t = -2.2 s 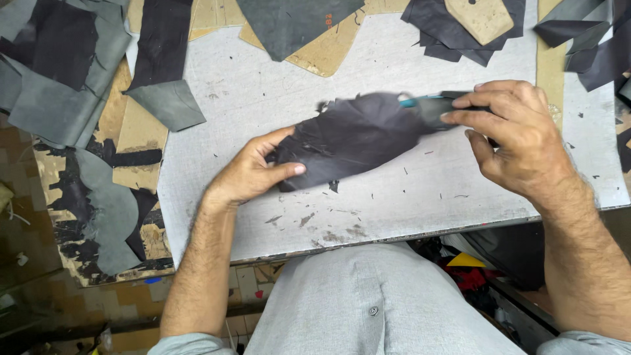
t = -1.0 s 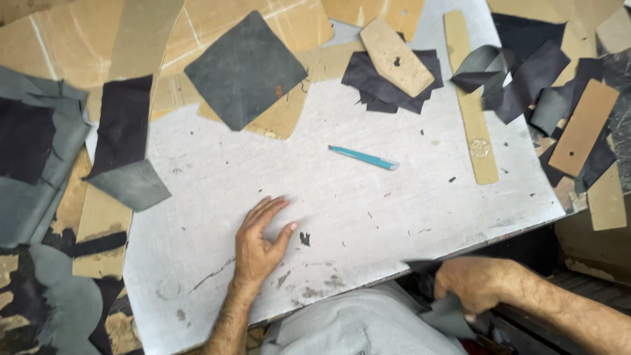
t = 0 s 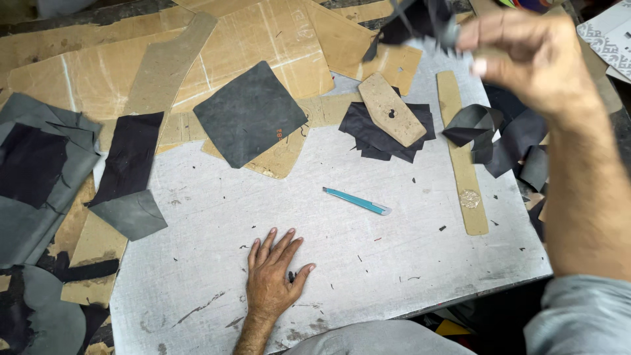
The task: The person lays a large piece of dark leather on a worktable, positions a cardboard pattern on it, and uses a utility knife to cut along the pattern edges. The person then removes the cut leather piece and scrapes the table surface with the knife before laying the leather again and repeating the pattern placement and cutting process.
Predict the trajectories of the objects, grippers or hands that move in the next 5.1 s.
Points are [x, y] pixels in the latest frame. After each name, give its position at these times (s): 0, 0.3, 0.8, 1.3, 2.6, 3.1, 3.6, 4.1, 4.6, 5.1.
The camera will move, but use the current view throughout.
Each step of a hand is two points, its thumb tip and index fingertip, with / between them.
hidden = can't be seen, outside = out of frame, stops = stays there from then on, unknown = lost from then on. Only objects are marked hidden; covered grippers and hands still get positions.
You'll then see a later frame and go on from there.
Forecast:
teal utility knife: [357, 201] [357, 201] [373, 197] [398, 200] stops
grey square leather piece: [249, 114] [249, 114] [249, 114] [248, 112] [391, 75] [391, 75] [391, 75] hidden hidden hidden
rounded square cardboard pattern: [278, 160] [278, 160] [278, 160] [279, 157] [351, 65] [351, 65] hidden hidden hidden hidden
long dark leather strip: [128, 166] [128, 166] [128, 166] [128, 166] [131, 161] [158, 122] hidden hidden hidden hidden
large dark leather hide: [516, 305] [516, 305] [516, 305] [516, 305] [516, 305] [516, 305] [516, 305] [516, 305] [525, 285] [561, 298]
left hand: [312, 265]/[299, 241] [317, 271]/[300, 240] [329, 344]/[337, 330] [269, 189]/[243, 156] [128, 199]/[86, 192] [173, 164]/[140, 141] [344, 344]/[349, 292] [443, 313]/[449, 259] unknown
right hand: [478, 88]/[471, 67] [454, 264]/[442, 246] [391, 199]/[380, 192] [280, 126]/[306, 89] [315, 192]/[316, 189] [311, 195]/[312, 192] outside/[368, 335] [511, 344]/[507, 347] [525, 318]/[523, 321] [539, 336]/[549, 337]

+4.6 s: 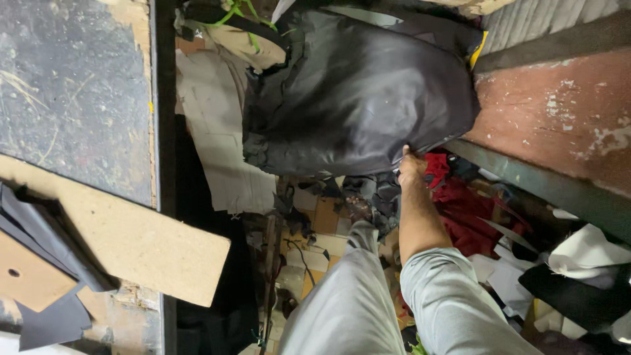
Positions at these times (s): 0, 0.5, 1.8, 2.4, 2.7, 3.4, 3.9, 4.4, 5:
large dark leather hide: [360, 99] [347, 133] outside outside outside outside outside outside outside
right hand: [404, 121]/[409, 123] [393, 183]/[400, 173] outside outside outside outside outside/[106, 348] outside/[224, 336] outside

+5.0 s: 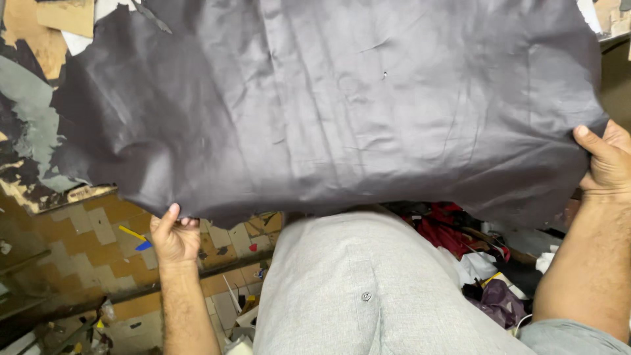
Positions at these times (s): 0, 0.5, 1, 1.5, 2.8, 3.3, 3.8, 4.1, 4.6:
large dark leather hide: [335, 104] [339, 84] [348, 67] [370, 97] [378, 23] [315, 12] [271, 4] outside [340, 3]
curved grey leather scrap: [30, 118] [30, 118] [30, 118] [30, 118] [30, 118] [30, 118] [57, 152] [10, 109] [39, 121]
left hand: [175, 206]/[172, 198] [163, 205]/[158, 201] [157, 207]/[156, 208] [222, 134]/[199, 122] [271, 200]/[269, 189] [200, 199]/[170, 199] [67, 209]/[71, 210] outside [163, 19]/[133, 17]
right hand: [576, 132]/[575, 114] [557, 128]/[551, 115] [543, 121]/[531, 120] [538, 136]/[530, 130] outside unknown

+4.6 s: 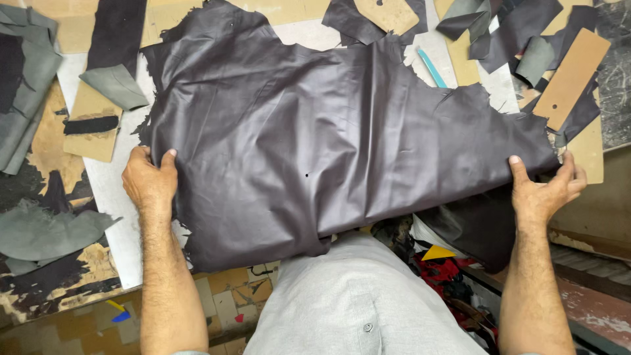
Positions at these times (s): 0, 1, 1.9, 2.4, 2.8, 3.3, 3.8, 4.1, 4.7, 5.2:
large dark leather hide: [325, 143] [326, 173] [328, 158] [325, 167] [320, 168] [304, 164] [326, 156] [342, 170] [303, 175] [303, 175]
left hand: [174, 149]/[148, 149] [167, 159]/[123, 153] [145, 142]/[125, 146] [142, 154]/[111, 137] [141, 155]/[113, 138] [130, 157]/[95, 141] [130, 160]/[109, 143] [132, 162]/[113, 150] [376, 221]/[374, 168] [391, 215]/[388, 153]
right hand: [510, 160]/[558, 149] [502, 129]/[513, 128] [489, 73]/[495, 67] [319, 170]/[310, 122] [314, 168]/[313, 98] [266, 190]/[287, 116] [154, 274]/[144, 198] [237, 192]/[272, 134] [418, 157]/[455, 136] [416, 158]/[455, 134]

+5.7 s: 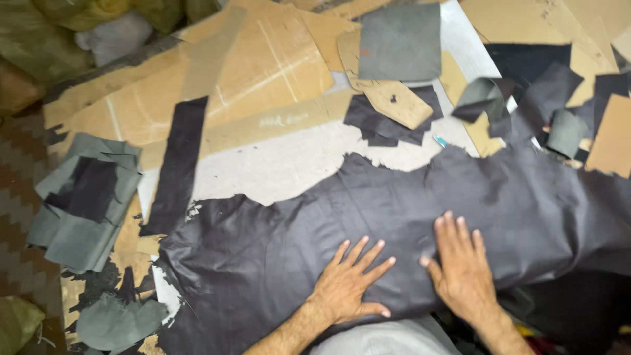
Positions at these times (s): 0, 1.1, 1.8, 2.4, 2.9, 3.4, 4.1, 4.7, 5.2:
large dark leather hide: [385, 232] [385, 232] [385, 232] [385, 232] [385, 232] [385, 232] [272, 237] [366, 258] [366, 258]
long curved cardboard pattern: [330, 35] [311, 27] hidden hidden [256, 108] [369, 177] [381, 234] [355, 238] [314, 265]
left hand: [388, 316]/[392, 258] [302, 218]/[290, 192] [303, 219]/[289, 191] [304, 219]/[290, 191] [304, 221]/[290, 192] [269, 274]/[247, 244] [192, 269]/[160, 261] [213, 305]/[197, 291] [238, 332]/[219, 312]
right hand: [421, 262]/[441, 222] [311, 38]/[309, 16] unknown

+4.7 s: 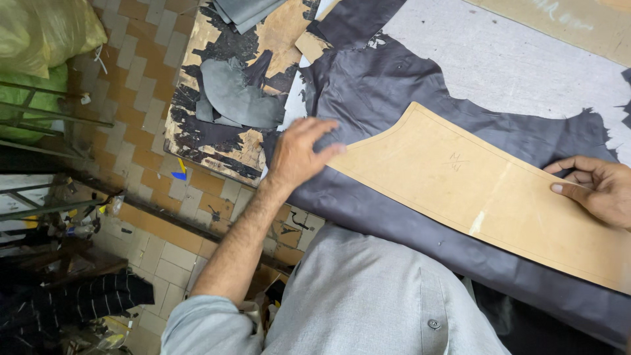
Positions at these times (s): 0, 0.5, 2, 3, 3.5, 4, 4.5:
long curved cardboard pattern: [488, 192] [477, 193] [451, 158] [475, 185] [467, 188] [497, 201] [504, 195]
left hand: [340, 150]/[333, 125] [338, 188]/[335, 159] [328, 180]/[324, 154] [326, 180]/[324, 155] [328, 180]/[324, 156] [573, 277]/[593, 259] [607, 264]/outside
right hand: [555, 187]/[546, 175] [532, 183]/[533, 168] unknown

